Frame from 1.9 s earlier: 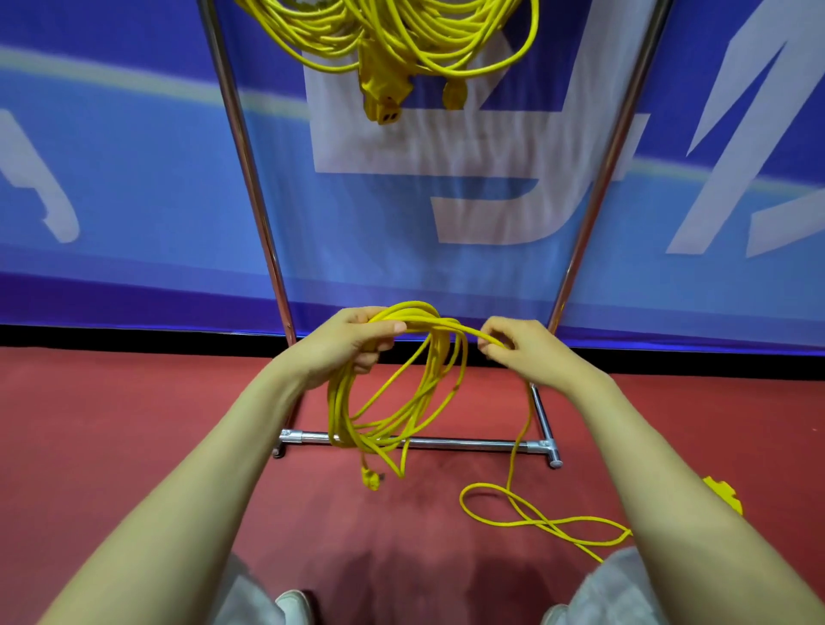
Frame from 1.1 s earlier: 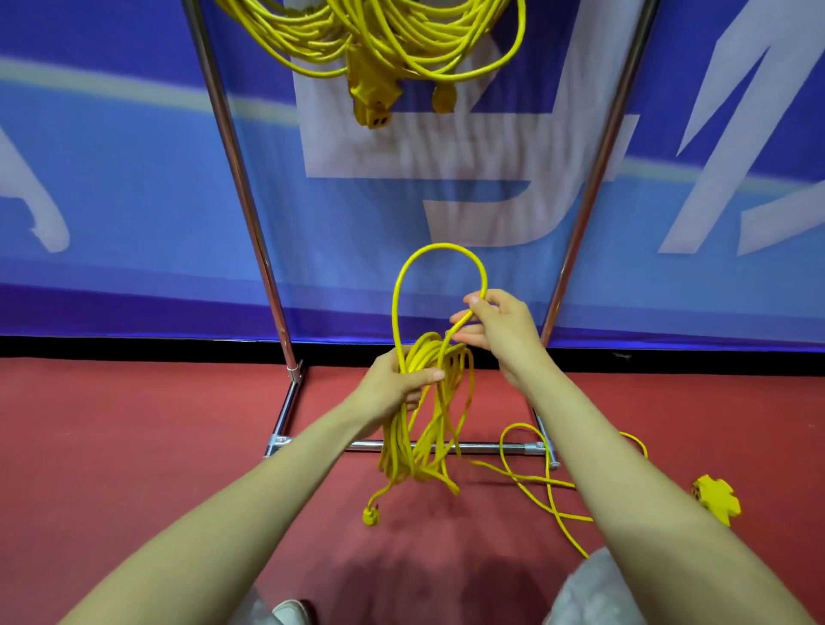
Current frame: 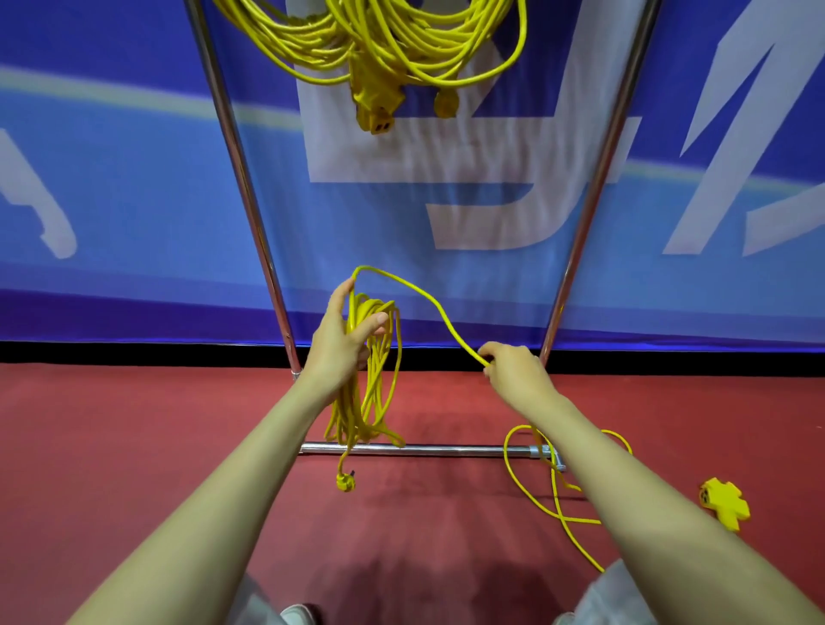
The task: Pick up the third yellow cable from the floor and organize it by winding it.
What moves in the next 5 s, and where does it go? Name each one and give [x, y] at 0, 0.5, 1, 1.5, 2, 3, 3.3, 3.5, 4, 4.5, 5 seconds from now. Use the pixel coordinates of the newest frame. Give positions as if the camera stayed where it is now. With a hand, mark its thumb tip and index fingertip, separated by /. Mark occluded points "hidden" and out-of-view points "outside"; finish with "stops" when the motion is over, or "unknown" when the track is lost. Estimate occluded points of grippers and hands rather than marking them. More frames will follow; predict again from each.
yellow extension cable: [366, 380] [388, 370] [385, 362] [372, 353] [376, 360] [408, 384] [403, 388] [398, 404] [414, 389] [416, 403] [412, 371]
left hand: [384, 314]/[356, 279] [370, 294]/[364, 274] [348, 281]/[343, 271] [328, 285]/[316, 283] [347, 285]/[338, 278] [405, 306]/[400, 285] [410, 315]/[395, 294] [421, 326]/[408, 302] [402, 308]/[406, 291] [428, 336]/[435, 322] [374, 289]/[386, 277]
right hand: [490, 366]/[482, 354] [501, 400]/[489, 395] [484, 431]/[464, 431] [448, 410]/[415, 407] [435, 392]/[442, 367] [412, 369]/[425, 362] [429, 367]/[431, 341] [419, 360]/[431, 338] [456, 341]/[458, 345] [449, 315]/[448, 317] [466, 388]/[475, 392]

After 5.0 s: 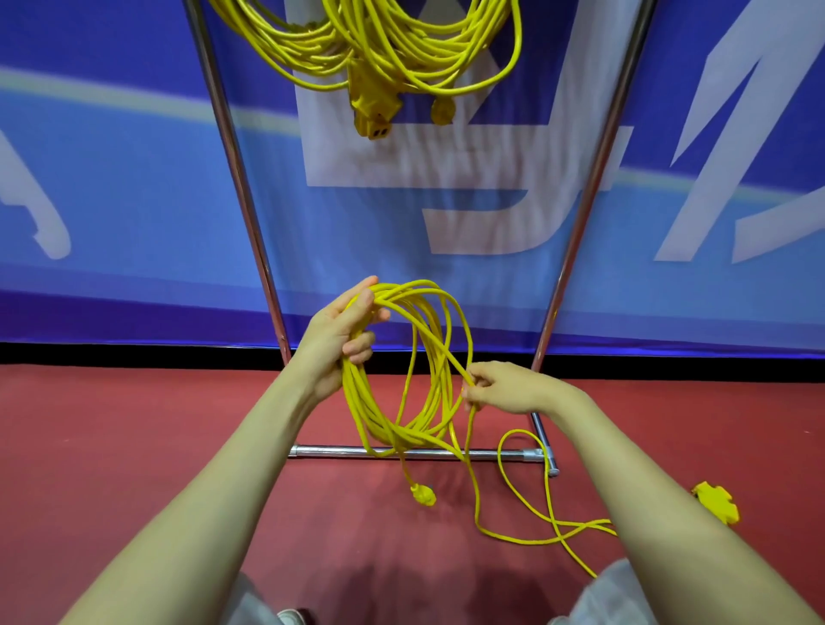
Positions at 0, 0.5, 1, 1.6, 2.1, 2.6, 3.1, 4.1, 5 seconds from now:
yellow extension cable: [407, 374] [377, 409] [415, 404] [379, 393] [381, 380] [392, 364] [386, 352] [358, 349] [382, 366]
left hand: [371, 293]/[382, 281] [423, 366]/[407, 323] [436, 360]/[416, 321] [383, 294]/[387, 305] [368, 300]/[380, 288] [347, 282]/[368, 267] [331, 271]/[349, 254] [294, 277]/[303, 283] [343, 286]/[354, 291]
right hand: [461, 391]/[470, 396] [475, 308]/[465, 312] [459, 299]/[468, 308] [449, 323]/[437, 319] [499, 370]/[493, 366] [491, 354]/[492, 354] [472, 371]/[469, 367] [473, 401]/[456, 397] [429, 386]/[464, 359]

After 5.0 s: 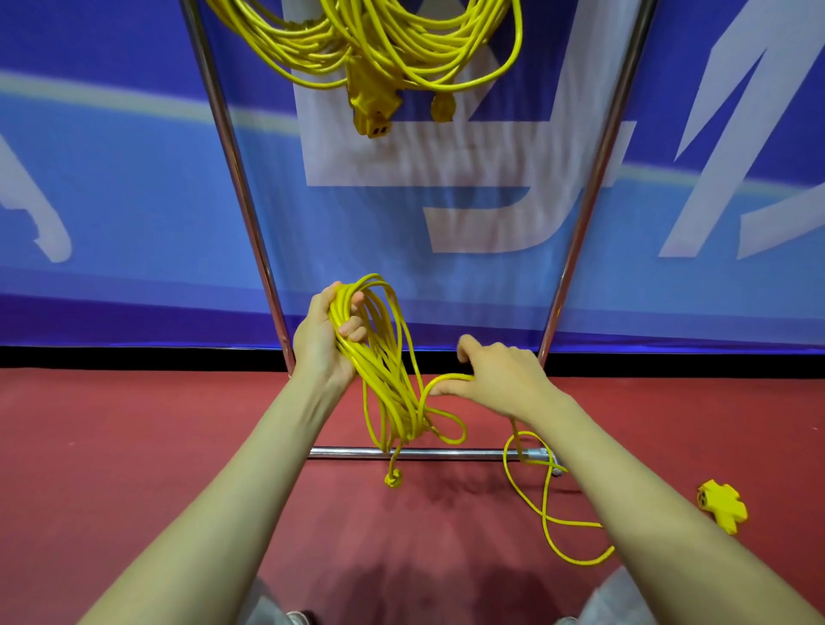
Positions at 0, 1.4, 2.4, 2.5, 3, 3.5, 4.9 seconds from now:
yellow extension cable: [384, 367] [379, 411] [398, 383] [397, 370] [403, 410] [399, 387] [367, 368]
left hand: [344, 286]/[355, 292] [398, 326]/[406, 317] [370, 299]/[384, 284] [363, 296]/[372, 277] [431, 372]/[420, 331] [414, 338]/[393, 305] [295, 270]/[315, 263]
right hand: [431, 387]/[467, 359] [415, 351]/[414, 349] [451, 400]/[460, 405] [463, 389]/[470, 399] [455, 297]/[460, 307] [408, 393]/[406, 390] [508, 397]/[503, 390]

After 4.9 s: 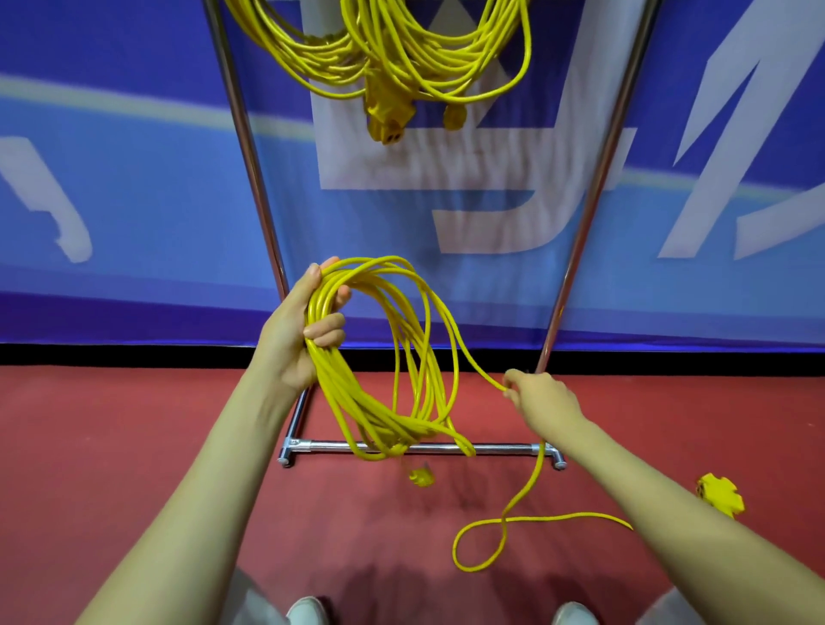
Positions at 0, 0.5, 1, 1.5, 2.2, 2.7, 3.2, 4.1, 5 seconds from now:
yellow extension cable: [384, 361] [399, 364] [402, 348] [392, 350] [381, 357] [373, 366] [393, 386] [406, 401] [415, 409]
left hand: [321, 269]/[340, 262] [345, 269]/[367, 262] [329, 270]/[342, 271] [324, 273]/[334, 282] [322, 275]/[332, 284] [298, 285]/[308, 294] [345, 291]/[352, 302] [397, 302]/[406, 314] [439, 340]/[432, 309]
right hand: [515, 390]/[511, 383] [514, 386]/[530, 403] [512, 432]/[492, 414] [479, 425]/[478, 408] [448, 361]/[473, 345] [479, 398]/[457, 402] [432, 412]/[442, 380] [458, 370]/[445, 344] [448, 394]/[455, 385]

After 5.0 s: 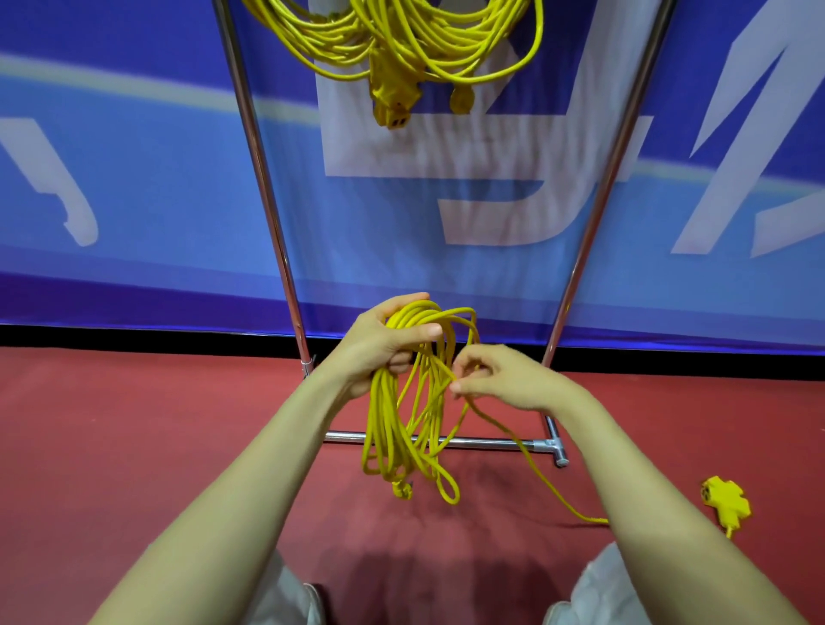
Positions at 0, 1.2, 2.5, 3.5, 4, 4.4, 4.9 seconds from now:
yellow extension cable: [412, 399] [403, 361] [417, 404] [399, 458] [410, 442] [398, 424] [393, 416]
left hand: [439, 330]/[433, 298] [359, 268]/[371, 259] [437, 344]/[419, 312] [448, 421]/[431, 378] [430, 384]/[429, 353] [407, 352]/[403, 324] [407, 356]/[402, 321]
right hand: [447, 386]/[454, 376] [534, 380]/[536, 382] [452, 430]/[442, 417] [464, 330]/[461, 338] [479, 308]/[463, 333] [423, 396]/[426, 382] [447, 367]/[452, 376]

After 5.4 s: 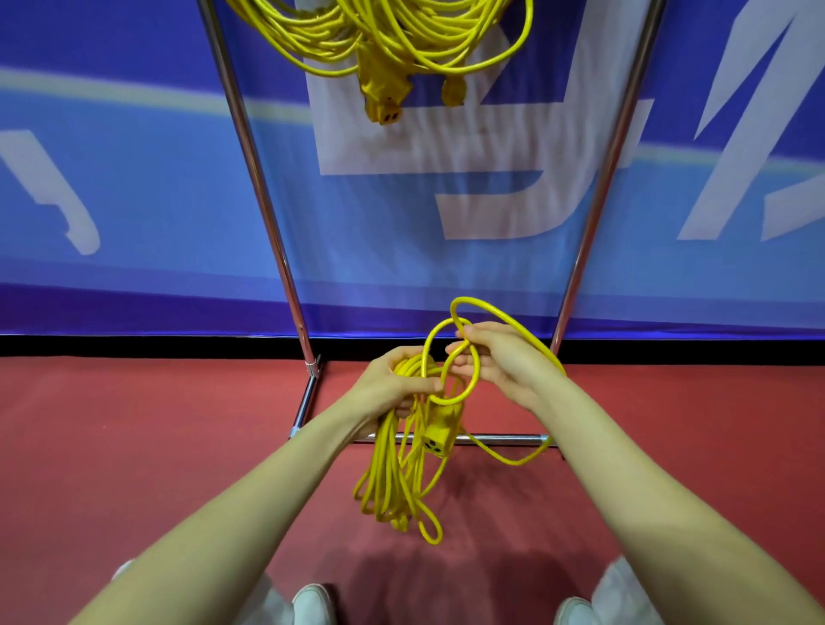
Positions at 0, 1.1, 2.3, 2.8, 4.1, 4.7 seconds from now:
yellow extension cable: [406, 438] [396, 433] [385, 394] [396, 403] [379, 359] [390, 345]
left hand: [446, 388]/[438, 360] [443, 395]/[434, 350] [404, 335]/[392, 306] [416, 346]/[409, 312] [356, 276]/[354, 269] [342, 268]/[347, 277]
right hand: [460, 330]/[454, 333] [439, 374]/[441, 372] [451, 414]/[450, 407] [450, 364]/[453, 325] [503, 333]/[492, 330] [525, 330]/[518, 338]

